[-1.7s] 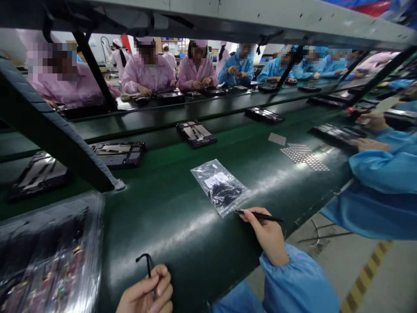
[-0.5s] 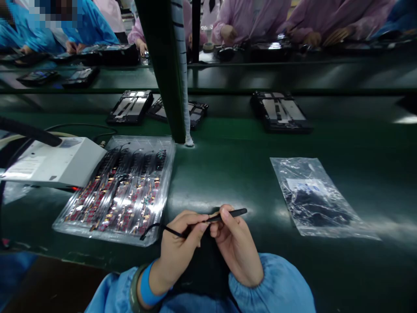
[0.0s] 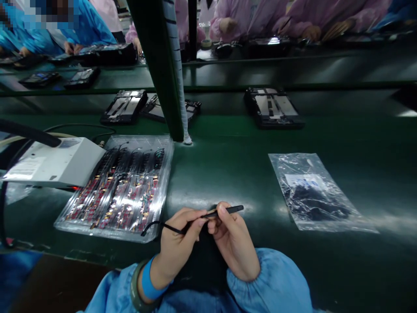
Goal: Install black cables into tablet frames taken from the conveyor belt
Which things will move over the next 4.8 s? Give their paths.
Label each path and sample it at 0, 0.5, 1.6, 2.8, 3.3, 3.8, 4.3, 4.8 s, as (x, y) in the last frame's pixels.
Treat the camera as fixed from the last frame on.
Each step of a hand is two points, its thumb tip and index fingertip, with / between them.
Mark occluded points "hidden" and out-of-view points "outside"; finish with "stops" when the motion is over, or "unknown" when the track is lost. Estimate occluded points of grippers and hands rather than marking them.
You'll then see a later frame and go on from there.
black tweezers: (223, 212) (220, 212) (215, 214) outside outside (300, 224) (279, 219) (260, 245)
thin black flex cable: (167, 226) (168, 225) (170, 223) hidden hidden (168, 222) (176, 223) (234, 262)
black tablet frame with silver interior: (274, 107) (274, 107) (274, 107) (233, 99) (232, 151) (229, 259) (235, 266) (244, 279)
left hand: (201, 220)/(208, 214) (202, 220)/(209, 214) (204, 223)/(210, 214) (240, 94)/(239, 98) unknown
right hand: (219, 206)/(216, 212) (218, 206)/(215, 212) (216, 208)/(213, 213) outside outside (280, 220)/(280, 221) (260, 212)/(260, 216) (232, 238)/(231, 248)

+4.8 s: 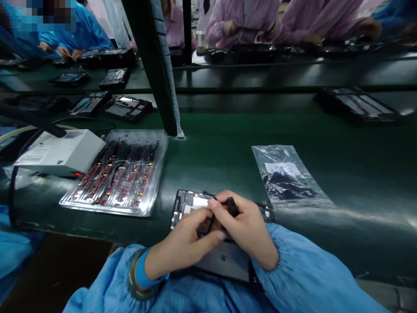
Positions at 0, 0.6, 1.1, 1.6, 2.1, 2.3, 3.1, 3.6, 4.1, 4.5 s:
black tweezers: (231, 206) (204, 239) (305, 223) (281, 229) hidden hidden hidden hidden hidden hidden
thin black flex cable: (212, 222) (200, 211) (283, 230) (248, 211) (224, 199) (227, 200) (230, 208) (233, 209) stops
left hand: (221, 230)/(219, 227) (196, 209)/(198, 212) (139, 178)/(141, 177) (155, 181)/(161, 175) (214, 209)/(215, 210) (210, 210)/(218, 212) (212, 208)/(226, 205) (212, 211)/(226, 205) stops
right hand: (210, 202)/(209, 211) (204, 223)/(203, 233) (295, 208)/(295, 199) (259, 221)/(255, 210) (235, 213)/(227, 204) (235, 212)/(227, 203) (250, 220)/(236, 211) (255, 222)/(244, 211) stops

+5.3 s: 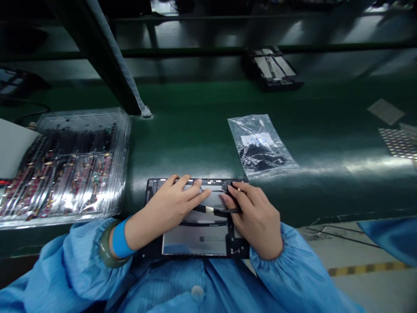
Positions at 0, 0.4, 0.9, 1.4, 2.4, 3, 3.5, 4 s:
black tweezers: (233, 200) (236, 201) (232, 200) (230, 208) (275, 233) (272, 240) (293, 238) (291, 237)
black tablet frame with silver interior: (195, 218) (196, 217) (195, 216) (195, 218) (146, 174) (159, 179) stops
matte black protective pad: hidden hidden hidden hidden (206, 229) (209, 230) (215, 227) (213, 226)
left hand: (190, 200)/(209, 190) (192, 201)/(210, 191) (192, 201)/(209, 191) (185, 193)/(205, 187) (192, 198)/(189, 210) (196, 204)/(190, 210) (202, 205)/(192, 211) (211, 194)/(190, 208)
right hand: (226, 195)/(226, 189) (225, 192)/(227, 199) (225, 190)/(227, 198) (234, 199)/(218, 187) (259, 234)/(243, 201) (258, 240)/(245, 204) (276, 238)/(242, 216) (271, 235)/(241, 214)

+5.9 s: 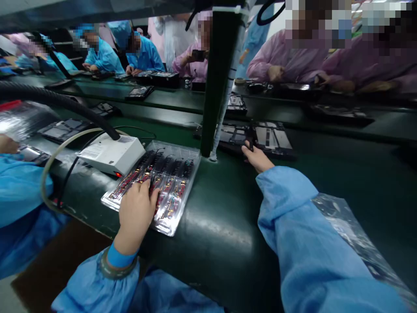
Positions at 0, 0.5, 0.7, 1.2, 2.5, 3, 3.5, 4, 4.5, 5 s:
black tweezers: hidden (245, 142) (259, 142) (229, 222) hidden hidden outside (293, 275) (296, 279) outside
thin black flex cable: hidden hidden (159, 190) (216, 199) (209, 221) (217, 221) (215, 212) (224, 218) (231, 222) (234, 222)
left hand: (156, 189)/(148, 181) (152, 187)/(153, 184) (153, 185)/(154, 183) (209, 223)/(214, 222) (221, 238)/(217, 234) (224, 233)/(228, 220) (224, 223)/(229, 215) (245, 234)/(243, 233) (249, 243)/(242, 248) (249, 243)/(245, 246)

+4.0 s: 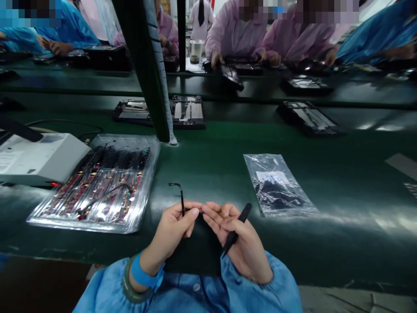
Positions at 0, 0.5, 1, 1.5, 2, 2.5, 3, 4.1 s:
black tweezers: (237, 229) (239, 232) (300, 238) (360, 259) (334, 230) (334, 231) (348, 243) (245, 234)
thin black flex cable: (182, 199) (189, 201) (190, 200) (192, 200) (188, 195) (182, 193) (206, 206) (217, 221)
left hand: (199, 208)/(201, 207) (204, 215)/(202, 221) (204, 214)/(203, 219) (201, 205)/(202, 215) (193, 199)/(201, 200) (188, 201)/(195, 188) (215, 217)/(222, 212) (241, 245)/(230, 242)
right hand: (221, 224)/(227, 219) (221, 219)/(225, 227) (340, 231)/(286, 225) (335, 238)/(332, 231) (311, 219)/(311, 215) (312, 219)/(312, 217) (323, 229)/(321, 228) (246, 232)/(242, 234)

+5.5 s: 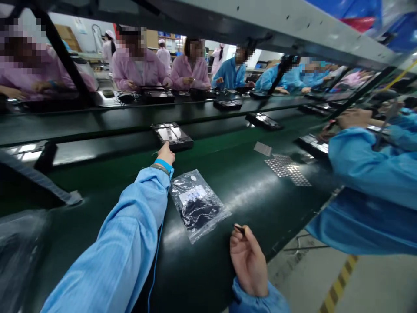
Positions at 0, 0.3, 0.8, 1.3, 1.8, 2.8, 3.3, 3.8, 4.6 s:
black tweezers: (240, 229) (239, 231) (210, 242) (166, 257) (179, 253) outside (167, 310) hidden hidden
thin black flex cable: hidden (126, 163) (92, 214) outside outside outside (123, 312) (143, 275) (153, 283)
black tablet frame with silver interior: hidden (156, 145) (143, 209) outside outside outside outside outside outside

